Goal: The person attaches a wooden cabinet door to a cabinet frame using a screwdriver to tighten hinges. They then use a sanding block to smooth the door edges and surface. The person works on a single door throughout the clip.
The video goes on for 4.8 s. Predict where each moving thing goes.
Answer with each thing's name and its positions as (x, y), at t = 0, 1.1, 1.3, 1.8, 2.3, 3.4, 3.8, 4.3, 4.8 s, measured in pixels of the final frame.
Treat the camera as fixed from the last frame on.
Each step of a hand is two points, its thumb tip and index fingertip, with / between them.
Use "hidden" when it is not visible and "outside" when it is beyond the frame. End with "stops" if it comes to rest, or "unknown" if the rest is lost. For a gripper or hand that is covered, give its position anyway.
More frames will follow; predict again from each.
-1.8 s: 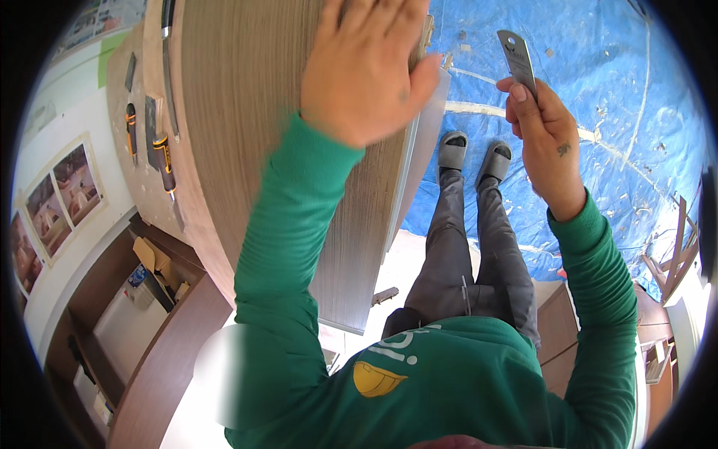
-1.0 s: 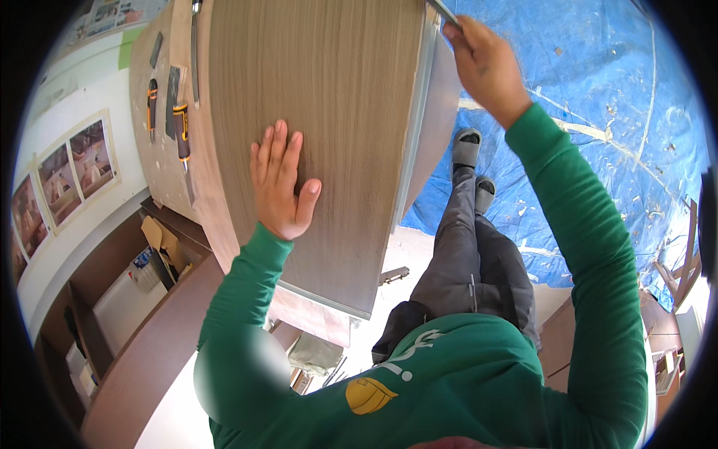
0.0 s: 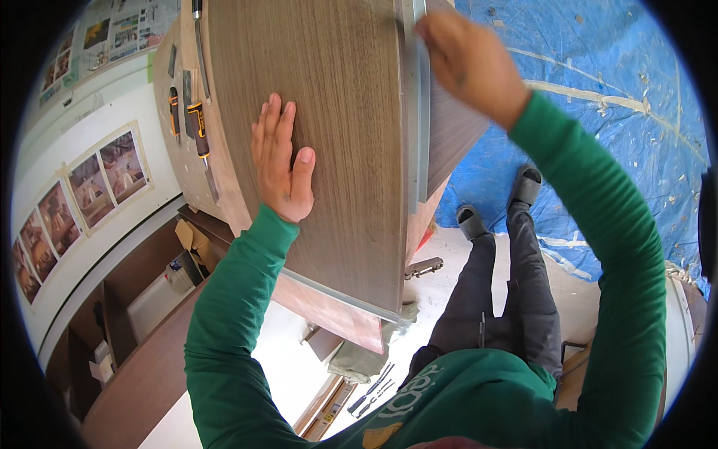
steel ruler: (432, 27) (464, 102) (468, 116) (441, 36) hidden (458, 176) (466, 189) (456, 118) (455, 164)
right hand: (428, 45)/(416, 31) outside (456, 125)/(437, 120) (455, 48)/(431, 37) outside (452, 189)/(436, 174) (448, 202)/(432, 189) (447, 140)/(438, 126) (450, 187)/(441, 172)

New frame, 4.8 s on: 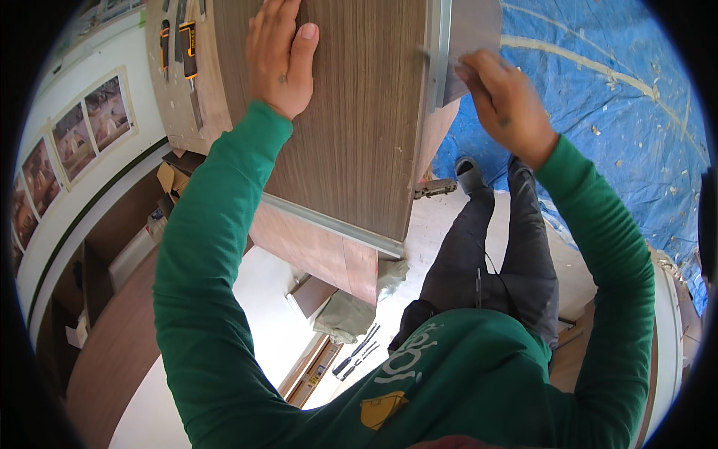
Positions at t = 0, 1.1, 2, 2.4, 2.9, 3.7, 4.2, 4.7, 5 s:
steel ruler: (477, 72) (530, 197) (475, 155) (505, 138) (536, 128) (470, 99) (426, 252) (548, 235) (529, 204)
left hand: (312, 25)/outside (408, 158)/(428, 106) (311, 128)/(296, 95) (309, 128)/(295, 96) (304, 128)/(295, 97) (314, 139)/(287, 108) (360, 167)/(360, 152) (471, 262)/(448, 220) (438, 268)/(405, 213)
right hand: (470, 97)/(461, 77) (524, 187)/(512, 171) (468, 193)/(457, 173) (510, 144)/(478, 122) (515, 143)/(484, 126) (455, 218)/(448, 192) (503, 383)/(474, 335) (449, 266)/(461, 222) (474, 225)/(465, 204)

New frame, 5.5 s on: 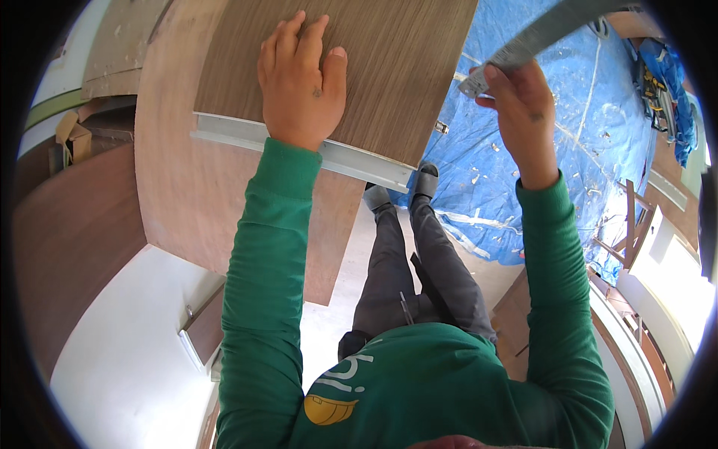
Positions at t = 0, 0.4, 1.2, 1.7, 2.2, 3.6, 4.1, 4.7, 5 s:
steel ruler: (555, 25) (485, 35) (456, 64) (460, 56) (374, 71) hidden hidden (331, 168) (450, 19)
left hand: (334, 51)/(325, 21) (336, 50)/(320, 21) (337, 49)/(320, 22) (333, 53)/(320, 23) (335, 52)/(330, 26) (331, 53)/(322, 30) (326, 54)/(321, 31) (312, 53)/(307, 26) (341, 51)/(318, 15)
right hand: (488, 67)/(485, 53) (468, 62)/(468, 50) (438, 146)/(444, 149) (459, 95)/(463, 99) (445, 162)/(438, 155) (472, 62)/(472, 57) (492, 35)/(487, 30) (444, 180)/(432, 166) (464, 82)/(463, 75)

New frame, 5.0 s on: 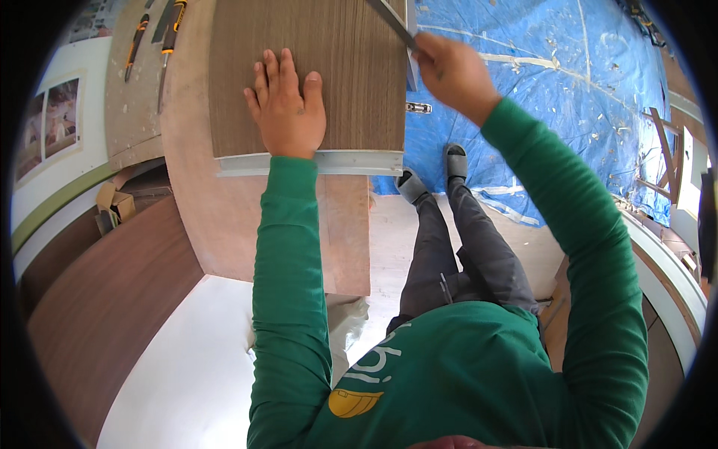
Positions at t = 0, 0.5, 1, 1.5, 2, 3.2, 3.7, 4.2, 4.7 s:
steel ruler: (387, 13) (498, 104) (568, 125) (585, 109) (596, 141) outside outside hidden outside
left hand: (311, 76)/(283, 53) (437, 137)/(430, 93) (393, 63)/(370, 18) outside outside (431, 143)/(393, 114) (436, 122)/(399, 96) outside outside/(239, 17)
right hand: (424, 63)/(421, 56) (505, 181)/(511, 182) (567, 177)/(570, 177) (589, 148)/(589, 147) (597, 175)/(598, 173) (554, 34)/(553, 33) outside unknown

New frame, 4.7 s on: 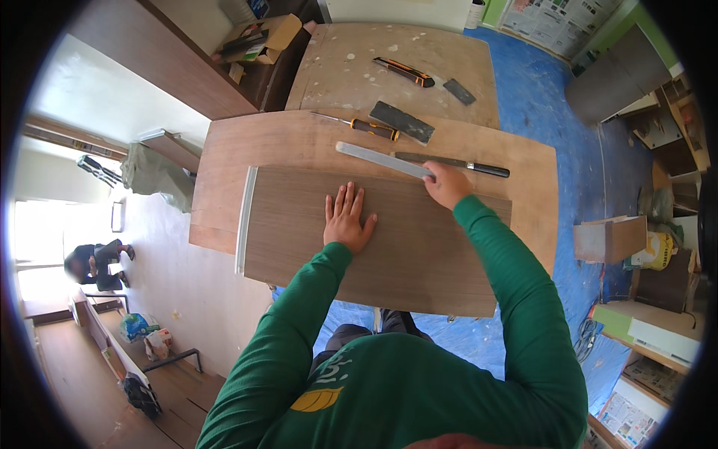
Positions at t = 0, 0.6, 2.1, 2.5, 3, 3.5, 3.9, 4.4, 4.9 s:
steel ruler: (385, 161) (358, 167) stops
dark sanding block: (402, 121) (387, 123) (356, 405) (316, 425) (289, 407) (259, 329) (251, 287) stops
left hand: (373, 216)/(360, 188) (377, 215)/(362, 187) (256, 277)/(260, 255) (259, 270)/(257, 265) (263, 295)/(274, 287) (294, 258)/(312, 248) (307, 249)/(324, 229) stops
right hand: (428, 178)/(427, 169) (409, 133)/(409, 108) (354, 407)/(355, 403) (313, 422)/(318, 421) (291, 402)/(301, 405) (260, 319)/(284, 324) (252, 280)/(275, 292) stops

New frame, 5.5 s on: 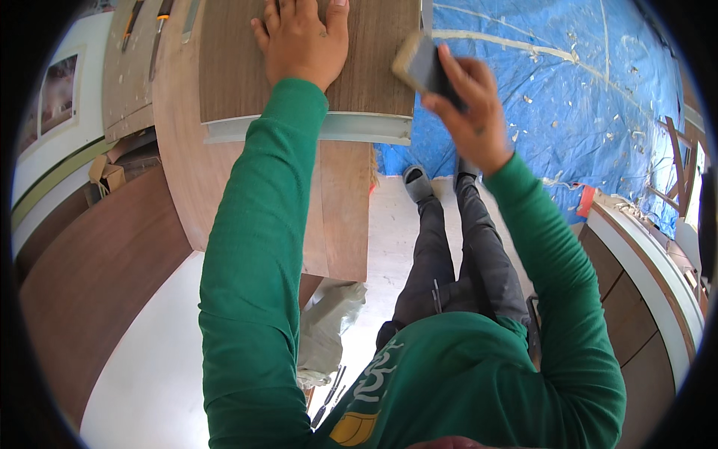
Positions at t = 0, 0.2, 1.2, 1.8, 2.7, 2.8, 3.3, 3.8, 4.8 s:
dark sanding block: (427, 70) (425, 15) outside outside outside outside outside (407, 23) (525, 57)
left hand: (336, 1)/outside (338, 1)/outside (339, 4)/outside (339, 13)/outside (341, 12)/outside (337, 15)/outside (339, 17)/outside (339, 16)/outside outside
right hand: (425, 99)/(437, 46) (427, 48)/(429, 4) (422, 1)/outside outside outside outside outside (427, 34)/outside (527, 40)/(515, 28)

